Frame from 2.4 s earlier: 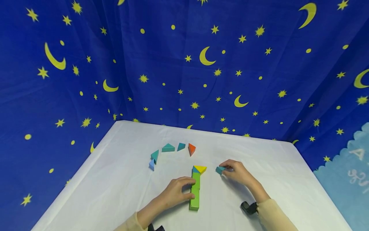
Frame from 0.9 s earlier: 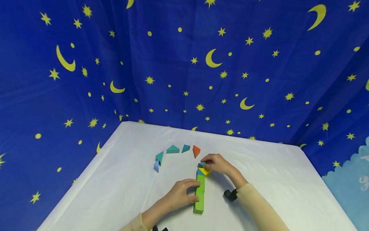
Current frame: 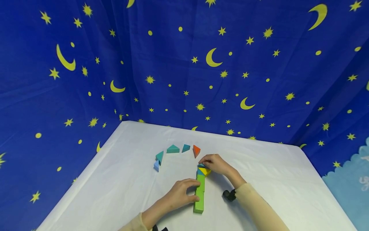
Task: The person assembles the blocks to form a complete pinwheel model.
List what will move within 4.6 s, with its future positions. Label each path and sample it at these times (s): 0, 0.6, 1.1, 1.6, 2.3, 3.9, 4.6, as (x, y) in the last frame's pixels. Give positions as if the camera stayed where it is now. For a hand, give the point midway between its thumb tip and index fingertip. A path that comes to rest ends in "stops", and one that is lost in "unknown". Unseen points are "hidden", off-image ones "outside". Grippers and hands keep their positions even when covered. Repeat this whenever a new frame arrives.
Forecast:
orange triangle block: (196, 151) (196, 151) (196, 151) (196, 151) (196, 151) (197, 153) (200, 159)
right hand: (200, 163) (200, 165) (201, 165) (205, 156) (198, 146) (196, 152) (199, 156)

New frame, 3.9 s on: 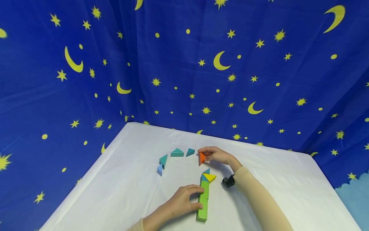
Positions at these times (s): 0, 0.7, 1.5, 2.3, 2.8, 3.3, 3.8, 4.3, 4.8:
orange triangle block: (202, 158) (205, 164) stops
right hand: (201, 156) (204, 161) (203, 164) (206, 166) (210, 163) (212, 189) (208, 200) stops

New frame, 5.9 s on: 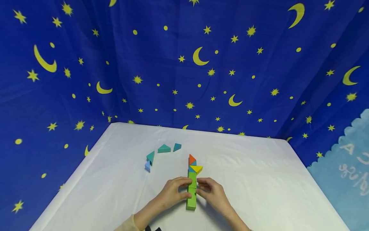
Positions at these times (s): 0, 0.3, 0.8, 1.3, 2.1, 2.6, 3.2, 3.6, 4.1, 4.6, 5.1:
small dark teal triangle block: (177, 147) (177, 147) (177, 147) (177, 147) (177, 147) (178, 147) (178, 150) (182, 155) (185, 159) stops
left hand: (191, 189) (191, 189) (191, 189) (187, 178) (175, 143) (176, 146) (178, 148) (181, 152) (185, 157) (183, 159) (182, 162)

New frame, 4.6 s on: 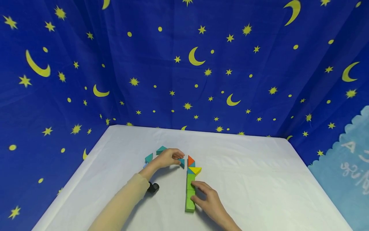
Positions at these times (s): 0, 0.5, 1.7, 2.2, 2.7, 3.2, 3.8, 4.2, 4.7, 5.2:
large teal triangle block: (161, 150) (161, 150) (161, 150) (161, 150) (161, 150) (164, 151) (165, 148) (172, 152) (177, 161) (178, 167)
left hand: (181, 160) (181, 163) (182, 159) (168, 146) (160, 146) (162, 149) (163, 147) (170, 150) (176, 160) (175, 165)

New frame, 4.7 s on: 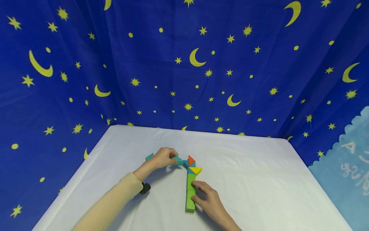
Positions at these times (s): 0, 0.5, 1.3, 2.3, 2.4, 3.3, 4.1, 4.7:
light blue triangle block: (146, 168) (146, 168) (146, 168) hidden hidden (147, 167) (150, 166) (166, 170)
left hand: (176, 159) (175, 165) (177, 167) (171, 158) (166, 158) (146, 168) (149, 168) (165, 172)

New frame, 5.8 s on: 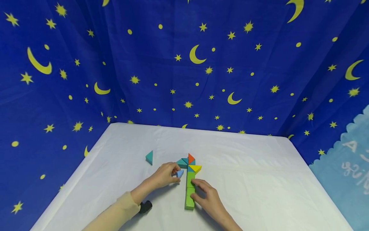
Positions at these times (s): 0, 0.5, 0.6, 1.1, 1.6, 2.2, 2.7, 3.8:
left hand: (179, 176) (178, 177) (178, 177) (180, 174) (181, 172) (180, 171) (179, 171) (148, 157)

